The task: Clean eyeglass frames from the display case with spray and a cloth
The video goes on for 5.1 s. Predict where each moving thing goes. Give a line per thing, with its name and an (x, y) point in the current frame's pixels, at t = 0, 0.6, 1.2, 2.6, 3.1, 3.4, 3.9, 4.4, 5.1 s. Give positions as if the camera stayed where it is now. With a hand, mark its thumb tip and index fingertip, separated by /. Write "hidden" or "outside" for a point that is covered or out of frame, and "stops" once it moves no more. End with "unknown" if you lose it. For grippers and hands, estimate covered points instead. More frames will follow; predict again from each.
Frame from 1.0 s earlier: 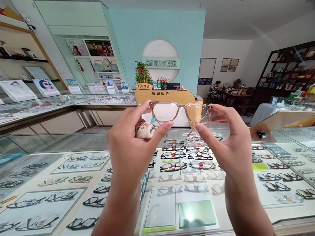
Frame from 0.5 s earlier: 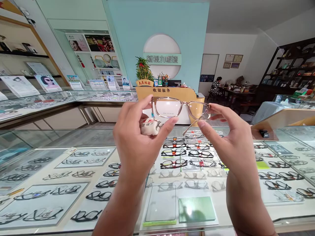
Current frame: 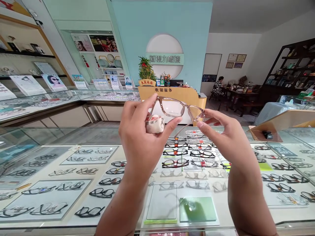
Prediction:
translucent pink-brown eyeglasses: (183, 110) (186, 105) (184, 100) (189, 101) (189, 102) (188, 103) (188, 103) (190, 101) (191, 103)
cream printed cleaning cloth: (155, 125) (156, 123) (152, 120) (160, 118) (160, 120) (161, 119) (165, 116) (166, 116) (168, 118)
left hand: (179, 117)/(160, 95) (177, 115)/(162, 93) (172, 115)/(157, 96) (180, 113)/(161, 94) (184, 119)/(157, 93) (182, 115)/(161, 97) (181, 113)/(166, 97) (184, 113)/(166, 95) (186, 115)/(167, 95)
right hand: (198, 123)/(196, 113) (201, 119)/(208, 103) (200, 118)/(213, 89) (222, 104)/(217, 93) (216, 100)/(213, 98) (214, 101)/(212, 102) (211, 103)/(210, 100) (214, 102)/(212, 101) (216, 103)/(215, 103)

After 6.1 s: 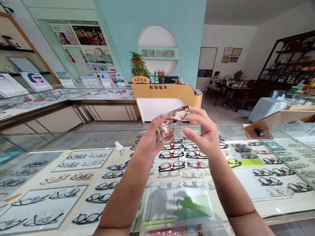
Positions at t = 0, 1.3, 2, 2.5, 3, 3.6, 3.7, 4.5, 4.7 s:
translucent pink-brown eyeglasses: (175, 115) (164, 126) (168, 135) (170, 136) (170, 136) (170, 136) (170, 136) (170, 136) hidden
black round eyeglasses: (132, 163) (132, 163) (132, 163) (132, 163) (130, 168) (180, 143) (185, 144) (188, 155) (194, 154)
cream printed cleaning cloth: (162, 132) (199, 201) (197, 205) (195, 205) (196, 207) (198, 205) (198, 204) (202, 201) (195, 192)
small red and white price tag: hidden (139, 166) (139, 166) (139, 166) (158, 156) (187, 141) (192, 142) (179, 148) (183, 146)
left hand: (165, 113)/(174, 116) (199, 220)/(193, 214) (197, 229)/(193, 216) (195, 228)/(192, 216) (195, 229)/(193, 218) (198, 227)/(193, 218) (199, 226)/(194, 217) (208, 218)/(195, 209) (200, 215)/(187, 203)
right hand: (184, 129)/(182, 120) (168, 132)/(170, 133) (171, 137)/(171, 137) (138, 161)/(141, 158) (129, 170)/(131, 166) (183, 145)/(186, 139) (187, 147)/(189, 139) (187, 149)/(186, 148) (189, 147)/(187, 146)

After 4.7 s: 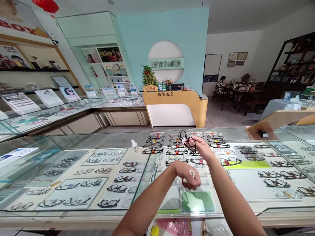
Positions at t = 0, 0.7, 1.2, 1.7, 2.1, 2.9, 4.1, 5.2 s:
black round eyeglasses: (188, 141) (183, 139) (182, 140) (181, 141) (182, 142) (186, 151) (194, 134) (200, 133)
cream printed cleaning cloth: (192, 173) (170, 142) (172, 143) (173, 143) (174, 144) (167, 140) (181, 149) hidden
small red and white price tag: (184, 140) (181, 138) (180, 140) (180, 142) (181, 143) (171, 136) hidden hidden
left hand: (194, 186)/(186, 183) (179, 138)/(178, 140) (180, 139)/(181, 141) (182, 142)/(180, 142) (182, 142)/(180, 142) (170, 137)/(170, 135) (188, 147)/(188, 148) (137, 138)/(135, 140)
right hand: (189, 141)/(188, 141) (188, 137)/(184, 139) (186, 138)/(183, 141) (185, 140)/(186, 144) (184, 142)/(184, 143) (184, 144)/(185, 146) (196, 134)/(195, 135) (203, 132)/(203, 134)

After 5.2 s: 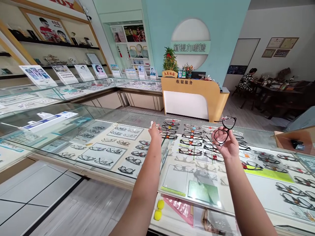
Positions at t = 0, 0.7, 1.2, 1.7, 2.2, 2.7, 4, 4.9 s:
black round eyeglasses: (224, 130) (223, 130) (220, 130) (218, 130) (213, 132) (209, 133) (211, 132) (213, 132)
cream printed cleaning cloth: hidden (176, 124) (181, 129) (183, 133) (186, 131) (188, 136) (177, 126) hidden
small white spray bottle: (152, 125) (183, 122) (190, 130) (185, 126) (194, 131) (193, 131) (183, 124) (153, 126)
left hand: (155, 122)/(153, 123) (184, 121)/(183, 121) (190, 123)/(188, 130) (182, 118)/(184, 124) (198, 130)/(194, 129) (187, 120)/(192, 131) (186, 123)/(183, 125) (156, 127)/(152, 125)
right hand: (228, 129)/(227, 131) (227, 129)/(224, 130) (224, 130)/(220, 130) (221, 130)/(217, 130) (216, 131)/(213, 131) (210, 133)/(210, 136) (213, 130)/(211, 132) (215, 130)/(213, 132)

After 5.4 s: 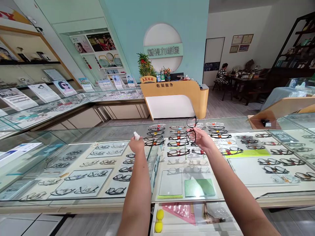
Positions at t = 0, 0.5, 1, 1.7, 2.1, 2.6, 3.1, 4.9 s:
cream printed cleaning cloth: hidden (138, 129) (182, 138) (185, 138) (187, 139) (190, 142) (188, 142) (187, 140)
left hand: (141, 136)/(137, 137) (144, 130)/(136, 127) (182, 133)/(180, 133) unknown

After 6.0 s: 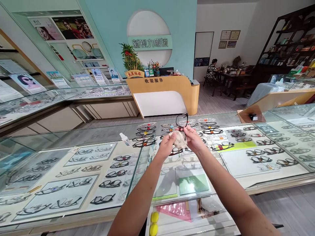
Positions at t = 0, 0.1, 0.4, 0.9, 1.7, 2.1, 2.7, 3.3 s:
black round eyeglasses: (182, 128) (183, 128) (181, 133) (179, 141) (175, 138) (176, 139) stops
cream printed cleaning cloth: (179, 139) (176, 137) (172, 136) (171, 137) (168, 136) (169, 135) (168, 138) (168, 139)
left hand: (176, 132)/(178, 138) (172, 130)/(175, 135) (168, 129)/(171, 136) (170, 130)/(171, 136) (177, 134)/(171, 133) (178, 137)/(171, 134) (173, 135)/(171, 134) (169, 129)/(169, 137)
right hand: (183, 129)/(182, 131) (185, 127)/(184, 131) (182, 131)/(183, 134) (177, 140)/(181, 142) (177, 138)/(175, 141) stops

